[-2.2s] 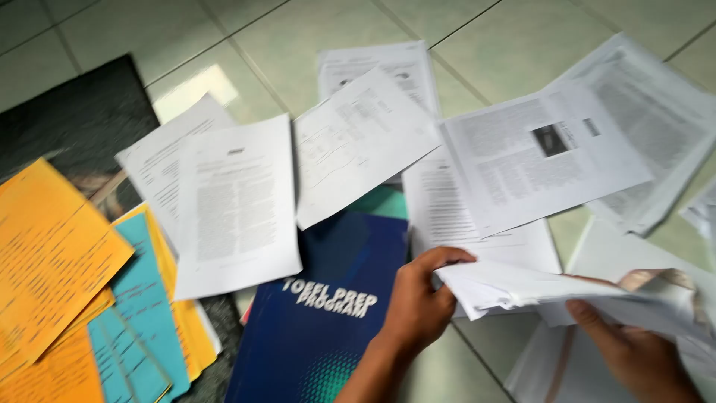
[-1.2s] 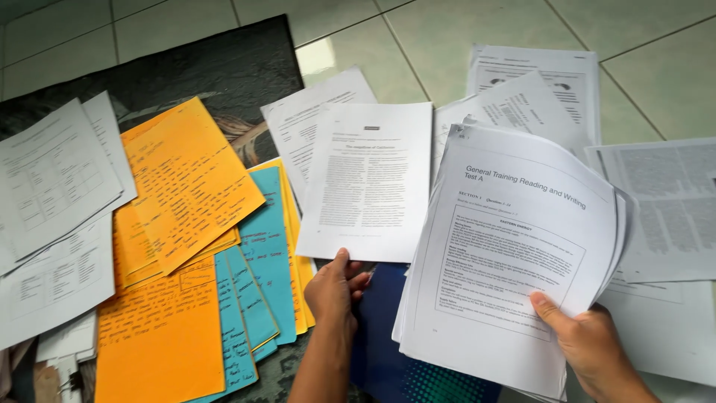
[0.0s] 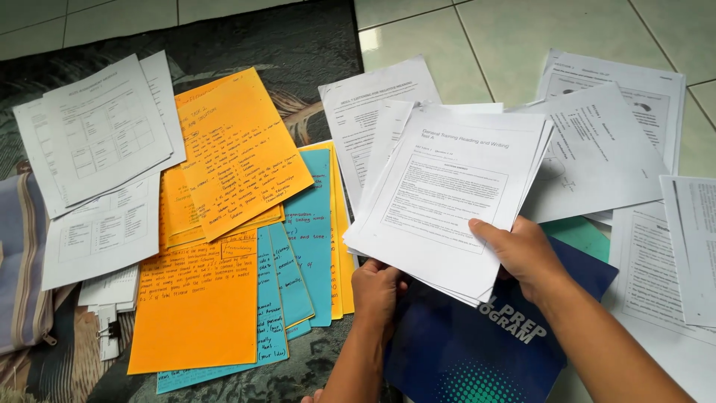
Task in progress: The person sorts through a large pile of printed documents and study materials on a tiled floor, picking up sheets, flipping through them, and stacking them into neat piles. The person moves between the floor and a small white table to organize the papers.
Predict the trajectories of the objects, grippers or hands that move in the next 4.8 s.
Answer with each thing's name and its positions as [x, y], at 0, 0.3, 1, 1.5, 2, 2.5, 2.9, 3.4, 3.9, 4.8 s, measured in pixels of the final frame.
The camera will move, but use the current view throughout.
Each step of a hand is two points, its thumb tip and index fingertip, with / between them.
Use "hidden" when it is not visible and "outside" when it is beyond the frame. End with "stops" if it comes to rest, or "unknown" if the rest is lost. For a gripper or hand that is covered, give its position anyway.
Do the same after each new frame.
stack of printed test papers: [450, 199] [451, 204] [549, 319] outside outside outside outside outside outside outside
left hand: [403, 265]/[403, 260] [400, 273]/[403, 263] [456, 254]/[436, 233] outside [652, 347]/[634, 330] outside outside outside outside outside
right hand: [474, 225]/[475, 229] [484, 228]/[482, 225] [605, 377]/[600, 353] outside outside/[713, 387] outside outside outside outside outside

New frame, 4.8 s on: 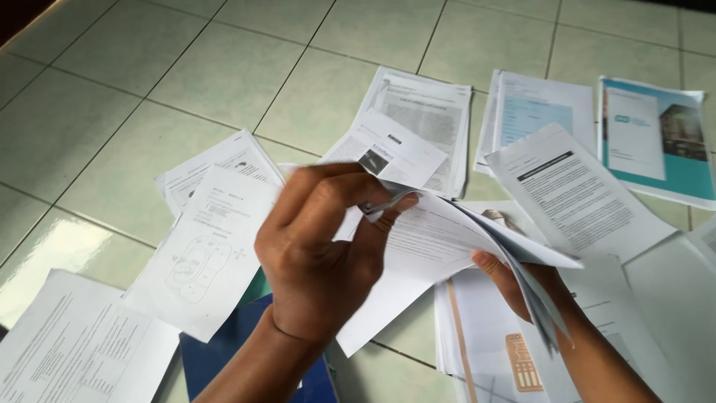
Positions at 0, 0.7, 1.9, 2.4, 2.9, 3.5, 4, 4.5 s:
stack of printed test papers: [464, 235] [479, 191] [442, 211] [494, 250] [483, 256] [479, 248] [421, 290] [381, 285]
sheet with map diagram: [207, 252] [207, 252] [207, 252] [207, 252] [207, 252] [207, 252] [207, 252] [226, 231]
left hand: [403, 202]/[372, 195] [391, 238]/[380, 216] [336, 218]/[326, 193] [383, 252]/[387, 248] [377, 263]/[379, 251] [358, 246]/[361, 232] [314, 262]/[310, 225] [221, 315]/[229, 305]
right hand: [474, 257]/[481, 233] [497, 237]/[483, 212] [552, 249]/[547, 230] [557, 268]/[554, 236] [547, 265]/[537, 245] [519, 293]/[519, 277] [469, 289]/[476, 284] [415, 292]/[405, 288]

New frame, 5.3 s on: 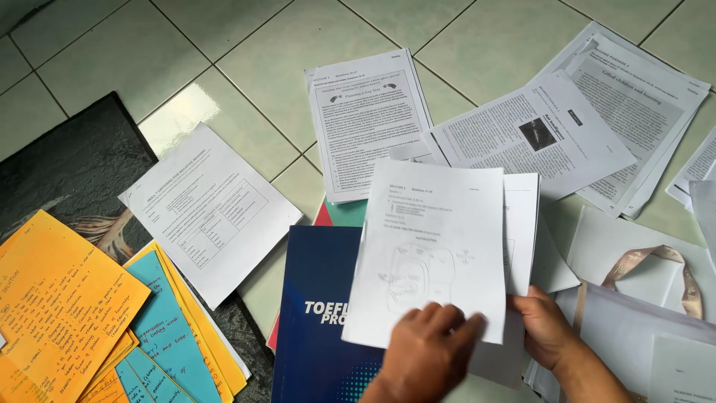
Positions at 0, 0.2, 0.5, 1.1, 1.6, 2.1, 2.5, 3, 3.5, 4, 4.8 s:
stack of printed test papers: [509, 257] [509, 253] [500, 266] [441, 275] [444, 260] [458, 272] [465, 298] [479, 290] [477, 289] [476, 291] [494, 288]
sheet with map diagram: [428, 252] [436, 266] [436, 267] [439, 272] [453, 255] [472, 267] [469, 291] [460, 338] [464, 336] [462, 335] [457, 335]
gap year sheet with footprint pictures: [367, 123] [367, 123] [367, 123] [364, 123] [361, 124] [344, 69] [429, 142] [468, 219] [408, 181] [344, 155] [416, 203]
paper-clipped reading passage packet: hidden hidden hidden hidden hidden hidden hidden [526, 249] [478, 237] [459, 231] [498, 240]
left hand: [471, 336]/[481, 322] [482, 357]/[490, 342] [479, 361]/[491, 348] [330, 182]/[304, 183] [328, 149]/[322, 154] [299, 97]/[292, 98] [359, 161]/[357, 171] [401, 222]/[397, 197] [349, 196]/[353, 198] [293, 189]/[299, 180] [347, 216]/[353, 216]
right hand: [500, 293]/[484, 285] [505, 292]/[492, 283] [528, 266]/[490, 271] [478, 291]/[478, 285] [484, 289]/[484, 280] [509, 272]/[531, 268] [519, 284]/[510, 284] [532, 277]/[520, 275] [518, 280]/[517, 269] [520, 281]/[518, 270] [518, 276]/[532, 266]

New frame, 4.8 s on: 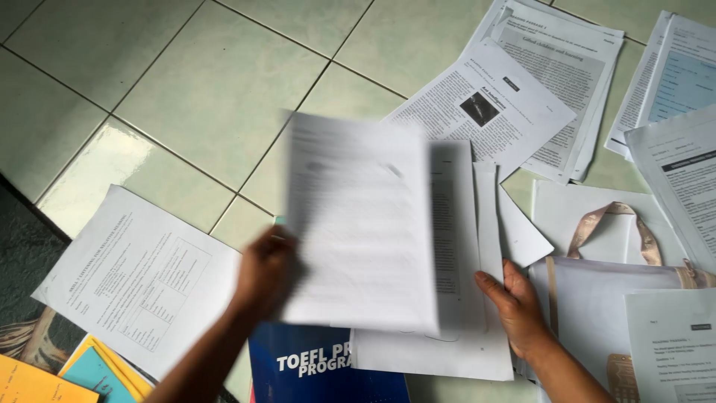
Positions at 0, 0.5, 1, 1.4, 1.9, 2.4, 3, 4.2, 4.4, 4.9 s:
stack of printed test papers: [459, 285] [430, 257] [456, 247] [546, 249] [539, 237] [535, 236] [585, 248] [558, 233] [554, 230] [575, 238]
gap year sheet with footprint pictures: [358, 224] [429, 263] [455, 258] [545, 260] [536, 241] [531, 243] [604, 258] hidden hidden hidden
paper-clipped reading passage packet: [453, 235] [426, 143] [468, 124] [581, 141] [574, 133] [572, 133] [580, 130] [603, 124] [600, 127] [603, 132]
article sheet with ant photo: [475, 112] [475, 112] [475, 112] [478, 112] [482, 104] [466, 104] [559, 218] [560, 239] [560, 239] [572, 237]
campsite information sheet: [522, 229] [522, 229] [522, 229] [522, 229] [522, 229] [522, 229] [522, 229] [452, 166] [436, 160] [490, 175]
left hand: [291, 248]/[297, 248] [365, 257]/[349, 240] [367, 209]/[362, 211] [380, 148]/[371, 142] [413, 137]/[378, 115] [369, 108]/[369, 97] [435, 264]/[433, 232] [419, 200]/[410, 206] [391, 195]/[382, 187] [389, 189]/[398, 195]
right hand: [479, 270]/[490, 253] [476, 270]/[468, 251] [504, 275]/[505, 250] [589, 280]/[590, 261] [582, 267]/[579, 253] [578, 265]/[576, 248] [595, 261]/[583, 243] [594, 263]/[596, 245] [596, 265]/[596, 245] [602, 267]/[596, 246]

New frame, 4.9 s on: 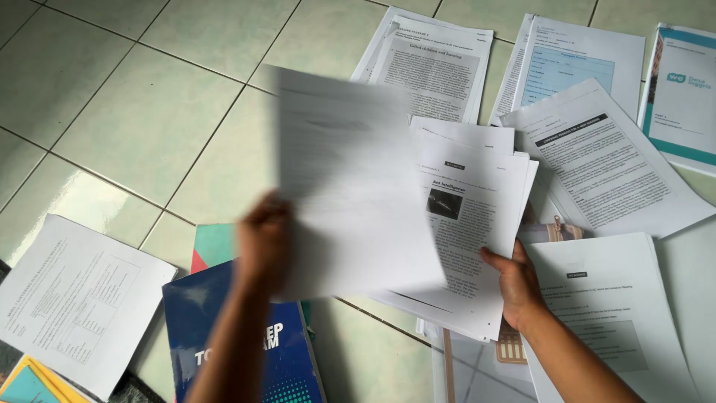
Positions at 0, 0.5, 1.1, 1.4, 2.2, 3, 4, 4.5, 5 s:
stack of printed test papers: [464, 229] [447, 226] [447, 229] [434, 203] [487, 197] outside hidden hidden hidden
campsite information sheet: [352, 185] [444, 221] [443, 222] [433, 206] [478, 231] outside hidden hidden hidden
left hand: [282, 206]/[293, 210] [391, 223]/[374, 199] [387, 212]/[368, 206] [373, 204]/[374, 181] [428, 195]/[428, 182] outside unknown
right hand: [484, 253]/[484, 234] [471, 253]/[480, 235] [483, 259]/[476, 230] [489, 264]/[478, 244] [508, 305]/[502, 299] outside unknown

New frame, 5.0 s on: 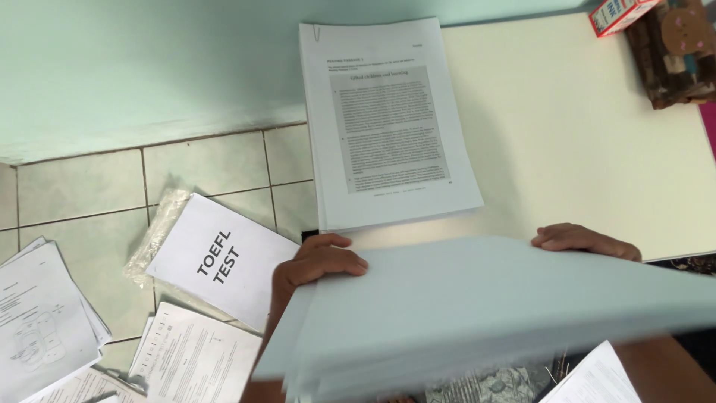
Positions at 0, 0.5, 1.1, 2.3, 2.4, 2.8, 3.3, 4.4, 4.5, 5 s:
stack of printed test papers: [481, 313] [498, 330] [475, 329] [462, 321] [465, 318] [460, 263] [455, 272] [474, 264] [476, 250] [513, 271]
left hand: [344, 270]/[354, 259] [361, 261]/[354, 262] [343, 268]/[339, 260] [340, 266]/[344, 255] [341, 266]/[344, 245] [338, 264]/[325, 256] [310, 305]/[308, 259] [355, 319]/[313, 249] [373, 315]/[363, 266] [418, 306]/[415, 286]
right hand: [572, 278]/[551, 262] [567, 257]/[536, 254] [545, 260]/[527, 247] [528, 286]/[513, 261] [535, 278]/[519, 259] [536, 265]/[531, 251] [557, 272]/[541, 258] [585, 274]/[569, 244] [571, 283]/[561, 253] [537, 288]/[585, 222]

